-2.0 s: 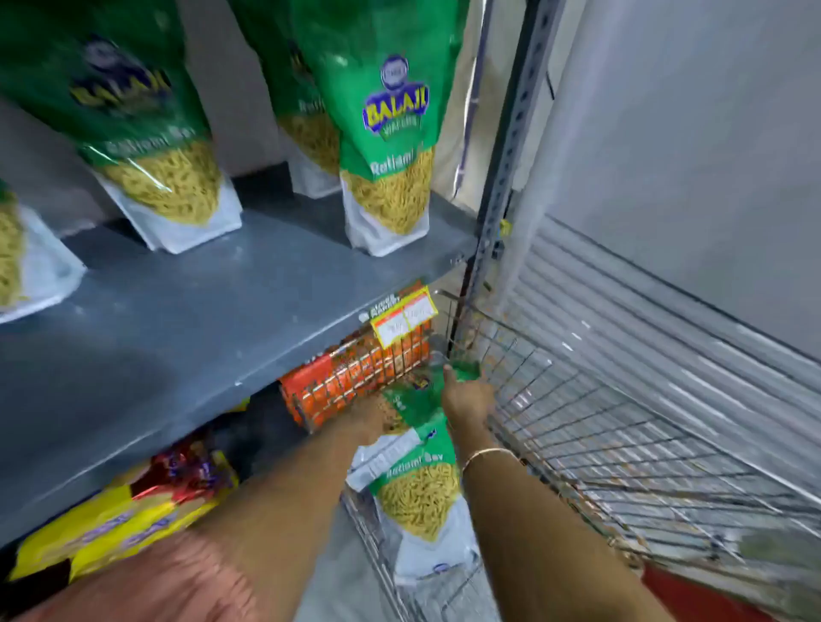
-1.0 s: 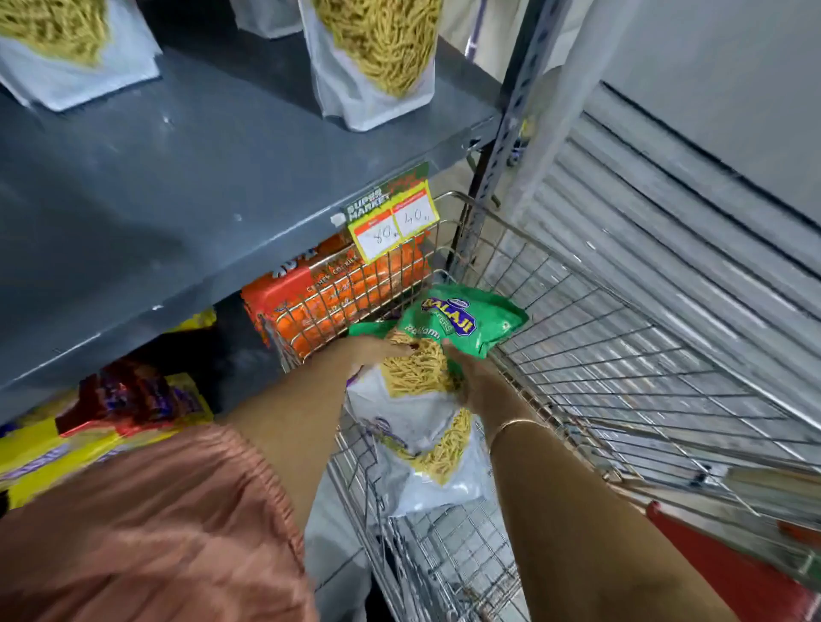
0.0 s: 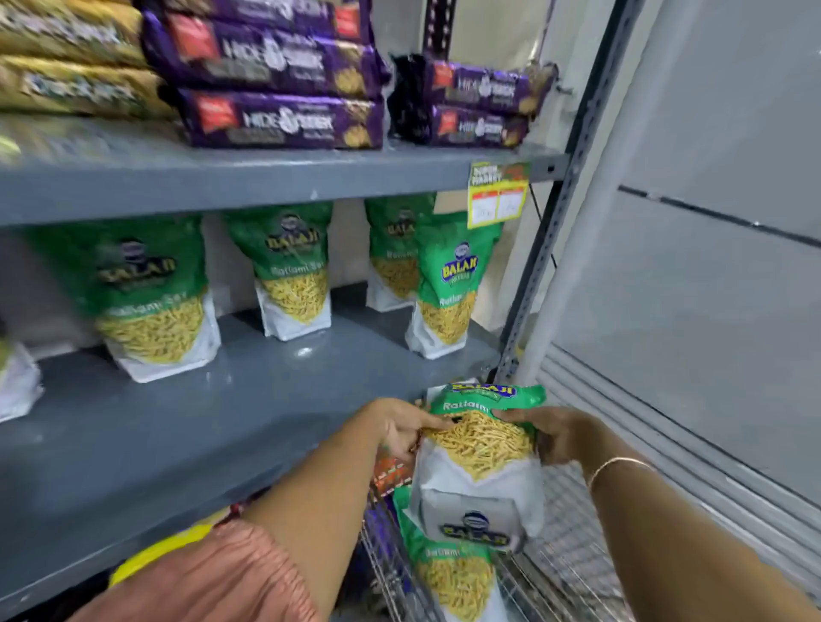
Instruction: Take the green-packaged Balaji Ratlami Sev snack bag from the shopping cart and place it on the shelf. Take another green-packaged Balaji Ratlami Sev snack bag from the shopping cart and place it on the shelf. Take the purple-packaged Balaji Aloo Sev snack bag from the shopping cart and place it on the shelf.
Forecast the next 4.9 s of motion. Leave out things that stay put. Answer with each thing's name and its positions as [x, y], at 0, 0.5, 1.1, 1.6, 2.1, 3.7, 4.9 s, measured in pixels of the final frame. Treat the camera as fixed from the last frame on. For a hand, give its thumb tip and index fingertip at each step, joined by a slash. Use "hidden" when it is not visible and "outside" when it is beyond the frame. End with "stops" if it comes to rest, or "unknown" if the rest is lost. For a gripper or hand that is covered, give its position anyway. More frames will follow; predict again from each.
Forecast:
green Balaji Ratlami Sev bag: [477, 451] [336, 298] [319, 302] [275, 309] stops
green Balaji Ratlami Sev bag: [455, 575] [455, 575] [455, 575] [456, 549] [468, 559] outside hidden
purple Balaji Aloo Sev bag: [380, 539] [380, 539] [380, 539] [380, 539] [380, 539] [380, 539] [434, 562]
left hand: [450, 428]/[455, 437] [331, 335]/[321, 317] [339, 361]/[296, 343] unknown
right hand: [489, 417]/[489, 418] [363, 317]/[363, 293] [380, 340]/[386, 324] [465, 529]/[477, 530] [475, 567]/[479, 560] [198, 385]/[218, 348] [454, 566]/[465, 564]

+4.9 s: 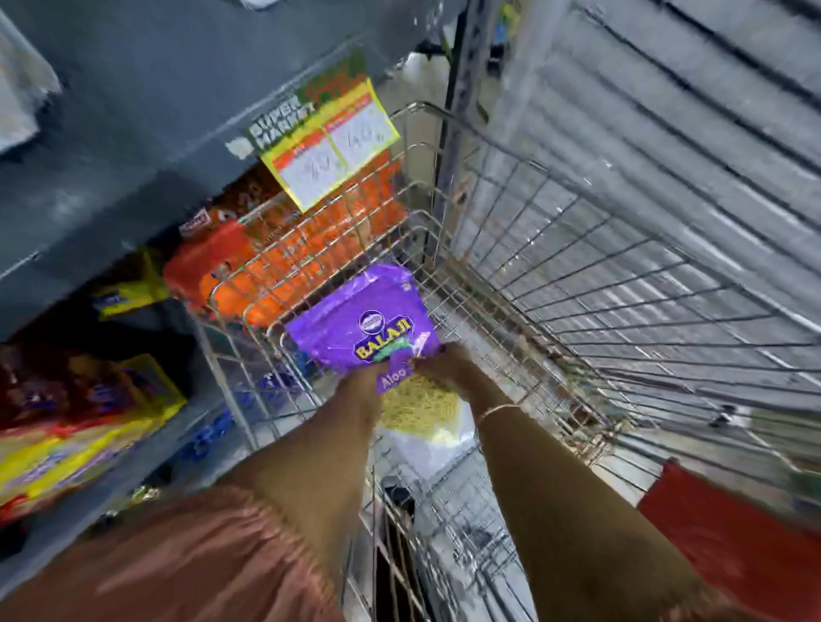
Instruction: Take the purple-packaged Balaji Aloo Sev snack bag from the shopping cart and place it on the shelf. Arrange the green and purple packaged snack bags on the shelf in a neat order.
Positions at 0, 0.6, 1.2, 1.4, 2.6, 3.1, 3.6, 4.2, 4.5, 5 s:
green Balaji Ratlami Sev bag: [23, 83] [23, 83] [23, 83] [23, 83] [23, 83] [23, 83] outside outside outside outside
purple Balaji Aloo Sev bag: [391, 363] [448, 311] outside outside outside stops
left hand: [389, 366]/[384, 367] [432, 319]/[416, 296] unknown
right hand: [414, 369]/[426, 370] [474, 349]/[478, 319] unknown

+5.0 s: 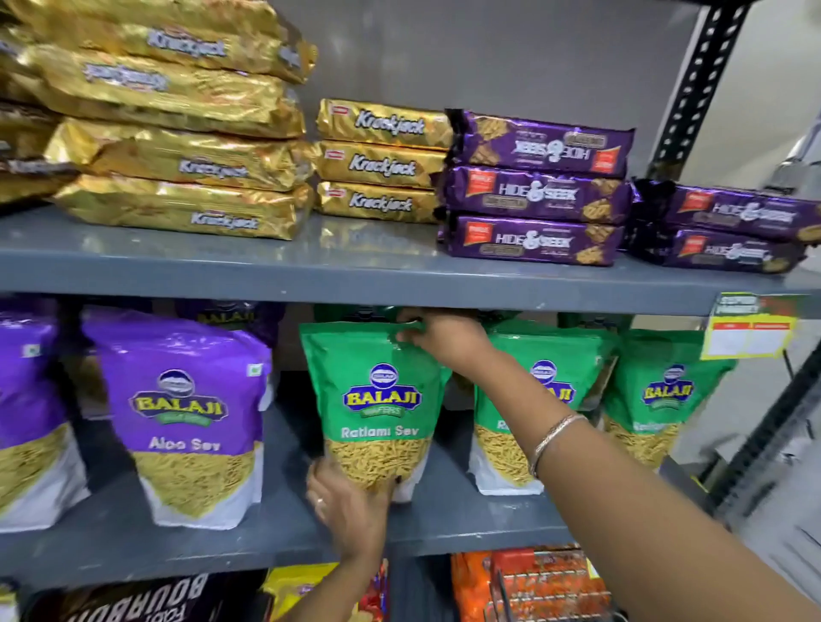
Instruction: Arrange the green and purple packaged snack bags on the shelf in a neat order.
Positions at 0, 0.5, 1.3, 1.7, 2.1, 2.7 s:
green Balaji Ratlami Sev bag: [378, 409] [387, 411] [398, 408] [398, 408] [398, 408] [389, 410]
purple Balaji Aloo Sev bag: [183, 414] [183, 414] [210, 409] [238, 402] [221, 403] [192, 409]
left hand: [399, 483]/[335, 456] [356, 477]/[311, 440] [207, 506]/[140, 470] [197, 495]/[177, 449] [191, 496]/[169, 450] [358, 500]/[332, 464]
right hand: [397, 332]/[400, 317] [339, 318]/[368, 320] [157, 365]/[190, 374] [227, 496]/[262, 455] [205, 502]/[236, 461] [389, 498]/[420, 466]

